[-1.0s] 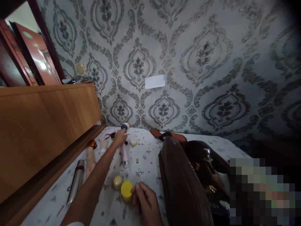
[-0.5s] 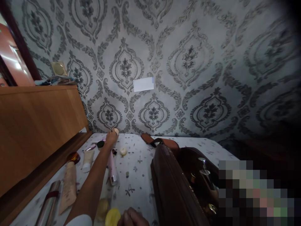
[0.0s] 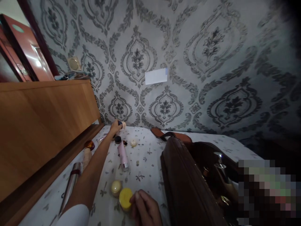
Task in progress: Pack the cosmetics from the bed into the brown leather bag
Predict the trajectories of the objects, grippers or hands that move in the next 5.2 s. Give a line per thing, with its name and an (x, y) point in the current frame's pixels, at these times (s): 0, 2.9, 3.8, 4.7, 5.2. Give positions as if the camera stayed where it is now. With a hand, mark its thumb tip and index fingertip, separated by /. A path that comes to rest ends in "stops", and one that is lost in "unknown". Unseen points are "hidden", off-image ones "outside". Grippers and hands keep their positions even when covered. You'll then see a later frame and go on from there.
cream jar with navy blue lid: (122, 125) (142, 210) (139, 207) (140, 204) (140, 203)
left hand: (121, 125)/(120, 122) outside/(143, 193) (137, 201)/(131, 200) (136, 203)/(129, 198) (145, 219)/(136, 193)

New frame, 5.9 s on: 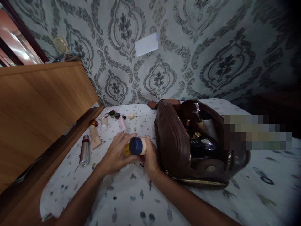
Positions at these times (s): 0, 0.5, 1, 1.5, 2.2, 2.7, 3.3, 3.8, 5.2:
cream jar with navy blue lid: (138, 146) (137, 147) (139, 148) (139, 147) (139, 128) (189, 97) (186, 108) (184, 111) (179, 112)
left hand: (139, 155)/(137, 136) (141, 159)/(138, 134) (140, 157)/(143, 139) (138, 157)/(137, 137) (136, 133)/(136, 118) (184, 103)/(182, 92) (181, 116)/(182, 108) (176, 115)/(180, 110) (120, 127)/(123, 127)
right hand: (147, 135)/(138, 142) (146, 136)/(138, 141) (147, 135)/(138, 142) (148, 134)/(138, 142) (150, 135)/(138, 139) (145, 134)/(136, 141) (144, 135)/(137, 143) (142, 136)/(137, 143) (139, 137)/(135, 141)

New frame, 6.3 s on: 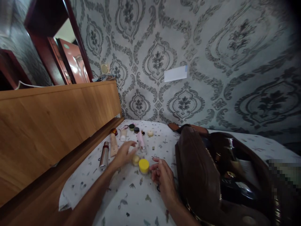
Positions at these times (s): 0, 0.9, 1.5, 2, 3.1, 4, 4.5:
red jar with amber-gold lid: (114, 132) (115, 131) (157, 164) (157, 171) (156, 181) (156, 174) (187, 147)
left hand: (136, 148)/(136, 144) (118, 131)/(115, 129) (158, 173)/(159, 157) (160, 181)/(159, 163) (160, 182)/(156, 172) (157, 182)/(159, 167) (184, 151)/(184, 137)
right hand: (158, 158)/(153, 160) (158, 158)/(153, 160) (168, 158)/(155, 162) (165, 159)/(155, 163) (160, 165)/(155, 174) (163, 161)/(155, 165) (167, 159)/(151, 164)

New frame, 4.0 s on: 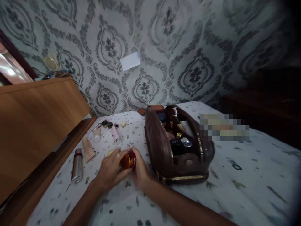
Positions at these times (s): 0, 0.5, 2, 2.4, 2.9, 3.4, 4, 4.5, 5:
red jar with amber-gold lid: (128, 159) (143, 124) (167, 120) (168, 123) (166, 125) (165, 129) stops
left hand: (130, 166)/(129, 152) (140, 129)/(139, 117) (168, 128)/(164, 119) (171, 128)/(165, 118) (166, 132)/(160, 125) (154, 128)/(155, 130) (168, 118)/(161, 121) (115, 138)/(118, 139) (121, 161)/(122, 149)

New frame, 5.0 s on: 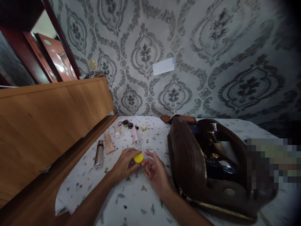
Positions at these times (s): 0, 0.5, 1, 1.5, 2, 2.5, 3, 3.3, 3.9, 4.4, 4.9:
white jar with yellow lid: (139, 159) (138, 158) (146, 167) (146, 167) (145, 169) (144, 170) (145, 170) (144, 170) (144, 165) (145, 167) (144, 168)
left hand: (141, 164)/(142, 153) (139, 161)/(136, 151) (148, 174)/(147, 160) (147, 172)/(146, 161) (144, 174)/(146, 161) (144, 177)/(144, 163) (145, 177)/(144, 163) (145, 177)/(147, 163) (146, 169)/(142, 164) (148, 173)/(146, 157) (147, 176)/(147, 160)
right hand: (153, 150)/(146, 153) (149, 153)/(143, 158) (150, 154)/(146, 163) (151, 157)/(146, 163) (151, 157)/(147, 166) (150, 158)/(148, 168) (151, 156)/(149, 168) (151, 156)/(148, 166) (148, 157)/(147, 164) (151, 154)/(146, 163) (150, 156)/(146, 162)

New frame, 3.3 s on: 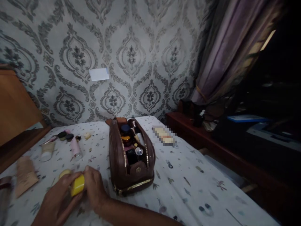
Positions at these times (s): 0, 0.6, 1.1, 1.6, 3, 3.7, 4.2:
white jar with yellow lid: (79, 185) (77, 180) (78, 181) (77, 183) (118, 132) (128, 135) (130, 140)
left hand: (81, 192)/(83, 174) (79, 183)/(77, 179) (81, 187)/(79, 169) (80, 190)/(80, 172) (114, 137)/(116, 122) (126, 135)/(130, 131) (130, 143)/(129, 138)

